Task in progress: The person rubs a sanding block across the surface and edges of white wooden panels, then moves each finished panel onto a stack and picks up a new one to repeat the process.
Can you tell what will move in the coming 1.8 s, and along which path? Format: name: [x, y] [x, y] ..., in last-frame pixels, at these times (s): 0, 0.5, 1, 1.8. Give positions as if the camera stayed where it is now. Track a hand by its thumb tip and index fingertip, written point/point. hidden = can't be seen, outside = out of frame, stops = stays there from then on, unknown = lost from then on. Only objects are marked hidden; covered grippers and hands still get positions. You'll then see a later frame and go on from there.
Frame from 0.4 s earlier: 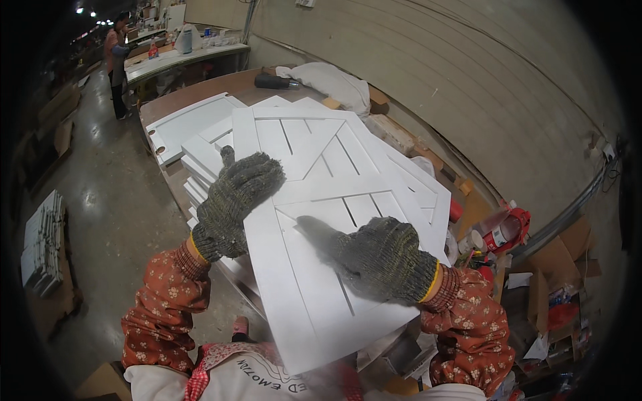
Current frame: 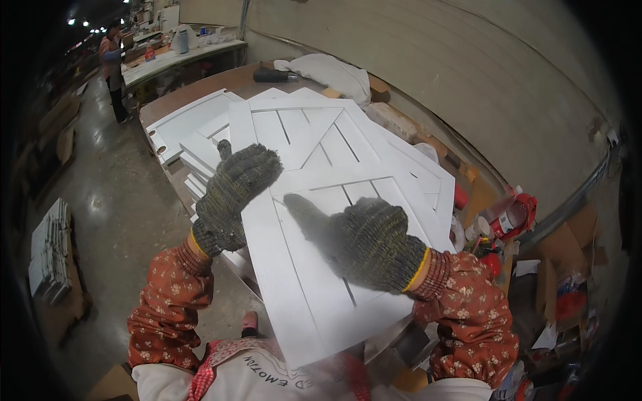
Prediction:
small gray sanding pad: [292, 204] [316, 227] [307, 228] [293, 228]
left hand: [275, 235]/[278, 168] [272, 232]/[274, 169] [267, 231]/[270, 171] [262, 246]/[273, 171]
right hand: [332, 246]/[307, 199] [345, 259]/[318, 217] [357, 261]/[327, 216] [328, 256]/[303, 215]

